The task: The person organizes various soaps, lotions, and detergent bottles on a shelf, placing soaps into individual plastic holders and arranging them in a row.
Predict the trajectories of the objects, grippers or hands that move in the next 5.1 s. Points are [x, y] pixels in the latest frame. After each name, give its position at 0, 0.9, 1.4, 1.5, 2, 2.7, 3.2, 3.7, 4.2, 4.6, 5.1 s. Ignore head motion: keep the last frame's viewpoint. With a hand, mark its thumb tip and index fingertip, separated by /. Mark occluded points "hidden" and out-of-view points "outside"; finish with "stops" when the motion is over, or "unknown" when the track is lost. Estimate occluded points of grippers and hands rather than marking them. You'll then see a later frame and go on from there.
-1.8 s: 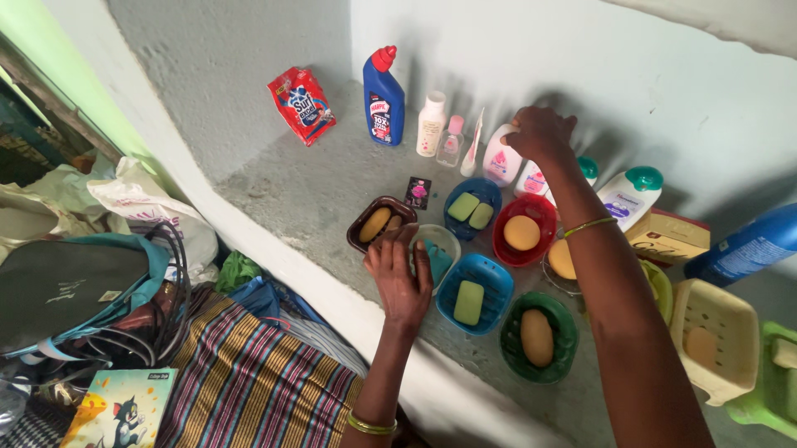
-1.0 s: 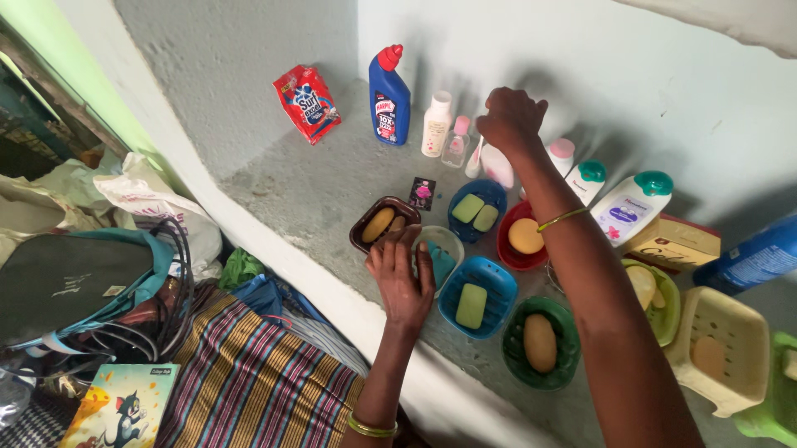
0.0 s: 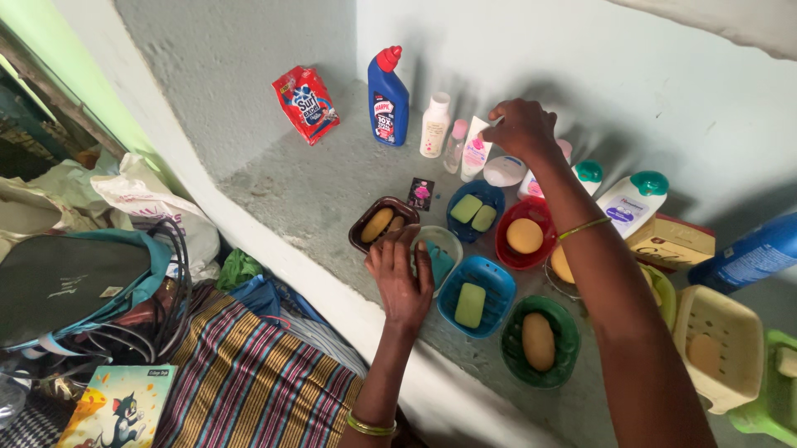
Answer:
dark green dish with oval soap: [539, 341] [539, 341] [539, 341] [539, 341] [539, 341] [539, 341] [539, 341] [539, 341] [532, 357] [539, 358] [540, 355]
left hand: [421, 245]/[416, 226] [420, 245]/[415, 225] [420, 245]/[413, 224] [420, 245]/[413, 224] [418, 245]/[412, 224] [417, 243]/[412, 223] [425, 259]/[424, 242] [487, 364]/[483, 330] [475, 352]/[483, 336] stops
right hand: [484, 139]/[493, 122] [507, 175]/[504, 166] [512, 170]/[517, 148] [515, 169]/[520, 147] [515, 168]/[521, 147] [530, 157]/[539, 126] [544, 321]/[536, 296] [506, 417]/[513, 383] [518, 404]/[517, 389] [521, 405]/[523, 389] [523, 405]/[524, 386]

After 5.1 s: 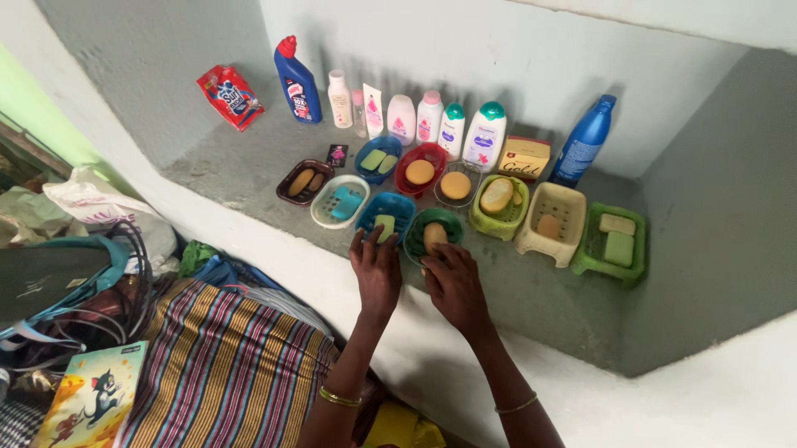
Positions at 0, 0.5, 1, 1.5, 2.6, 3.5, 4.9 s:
left hand: [394, 251]/[395, 235] [394, 251]/[395, 237] [394, 252]/[395, 239] [393, 252]/[396, 238] [392, 257]/[399, 241] [390, 260]/[386, 235] [386, 181]/[389, 177]
right hand: [427, 275]/[425, 260] [428, 272]/[426, 259] [428, 274]/[426, 261] [429, 275]/[425, 263] [434, 277]/[425, 260] [433, 278]/[429, 261] [427, 201]/[424, 182]

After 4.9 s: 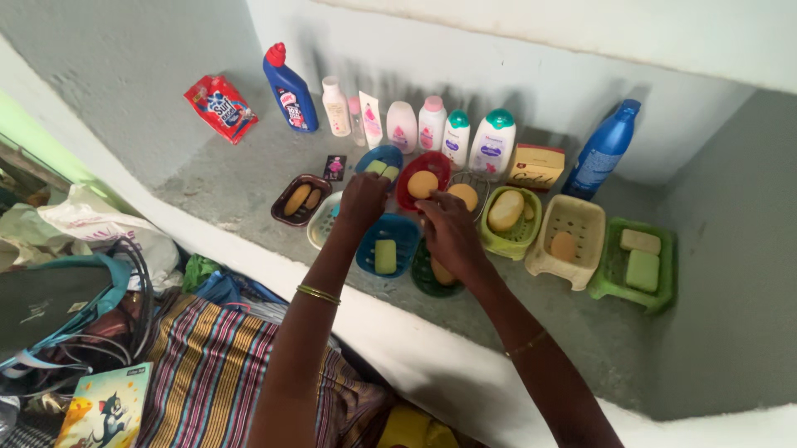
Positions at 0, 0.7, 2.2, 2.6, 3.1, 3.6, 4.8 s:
blue dish with two green soaps: [380, 164] [374, 163] [353, 158] stops
red dish with round orange soap: [423, 180] [423, 179] [394, 173] stops
wire holder with round orange soap: [464, 194] [464, 194] [464, 194] [464, 194] [464, 194] [455, 192] [434, 187]
left hand: [383, 193]/[386, 189] [372, 192]/[378, 188] [359, 180]/[360, 182] [359, 181]/[359, 182] [354, 185]/[362, 183] [353, 182]/[361, 182] [363, 175]/[365, 170]
right hand: [424, 219]/[420, 200] [401, 209]/[407, 209] [378, 207]/[377, 201] [377, 207]/[374, 200] [392, 194]/[387, 182] [439, 209]/[448, 211] [420, 212]/[419, 208]

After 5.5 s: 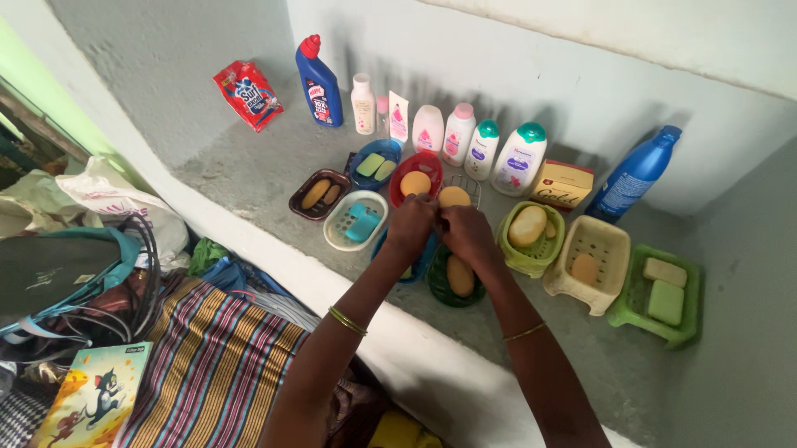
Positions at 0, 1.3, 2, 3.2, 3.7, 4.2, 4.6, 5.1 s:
lime green holder with yellow soap: [530, 234] [527, 234] [527, 233] [508, 223] stops
left hand: [430, 219]/[433, 212] [421, 205]/[434, 193] [469, 256]/[477, 249] [456, 232]/[458, 230] [449, 233]/[455, 232] [451, 230]/[455, 230] [451, 234]/[461, 232] [450, 239]/[469, 225]
right hand: [438, 224]/[442, 223] [523, 256]/[529, 244] [517, 257]/[506, 250] [502, 252]/[490, 237] [502, 251]/[490, 239] [500, 251]/[490, 237] [500, 254]/[490, 239] [496, 259]/[495, 238]

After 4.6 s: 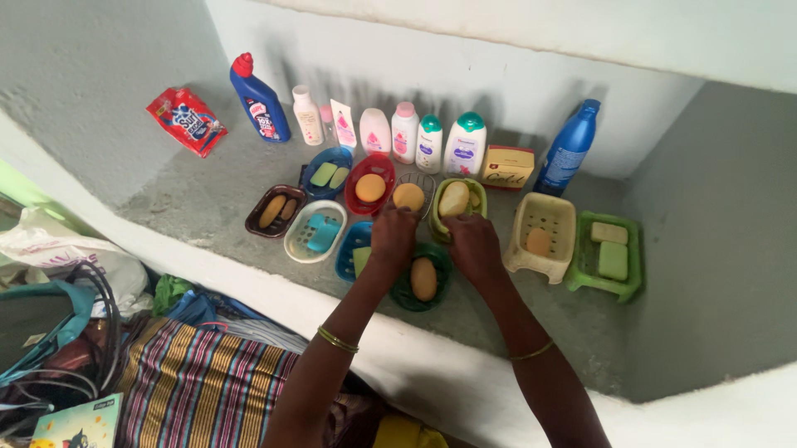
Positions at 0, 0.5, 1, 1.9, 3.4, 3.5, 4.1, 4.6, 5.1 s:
cream holder with peach soap: [542, 235] [542, 235] [549, 238] [522, 236] [504, 227] stops
green rectangular holder with two soaps: [608, 254] [608, 254] [606, 255] [579, 254] [570, 252] [570, 252] [571, 245] stops
left hand: [406, 225]/[416, 221] [405, 229]/[421, 214] [533, 271]/[548, 249] [512, 272]/[531, 253] [448, 244]/[458, 235] [449, 244]/[458, 234] [478, 260]/[495, 229] [509, 271]/[525, 243] [509, 275]/[527, 244]
right hand: [454, 236]/[443, 223] [450, 242]/[446, 222] [570, 292]/[574, 270] [558, 284]/[547, 268] [495, 260]/[481, 244] [494, 260]/[482, 244] [543, 270]/[549, 240] [570, 286]/[569, 256] [550, 283]/[551, 259]

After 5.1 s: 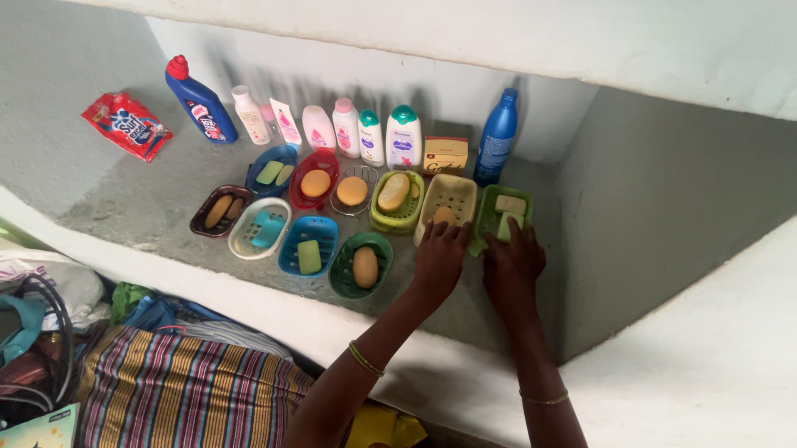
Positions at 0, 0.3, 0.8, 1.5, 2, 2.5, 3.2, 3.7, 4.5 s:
dark green dish with oval soap: [362, 265] [362, 265] [362, 265] [362, 265] [362, 265] [365, 266] [441, 282] stops
blue dish with one green soap: [309, 248] [309, 248] [309, 248] [309, 248] [309, 248] [309, 248] [309, 248] [309, 248] [383, 269]
left hand: [453, 253]/[467, 222] [456, 249]/[467, 222] [456, 247]/[467, 222] [439, 272]/[453, 247] [328, 290]/[326, 269] [348, 311]/[346, 288] [420, 327]/[430, 310] [342, 281]/[336, 260] [385, 308]/[390, 293]
right hand: [489, 257]/[488, 234] [497, 259]/[486, 240] [495, 256]/[487, 239] [487, 259]/[491, 232] [386, 303]/[382, 286] [378, 309]/[364, 297] [452, 331]/[441, 318] [428, 327]/[427, 304] [426, 322]/[423, 307]

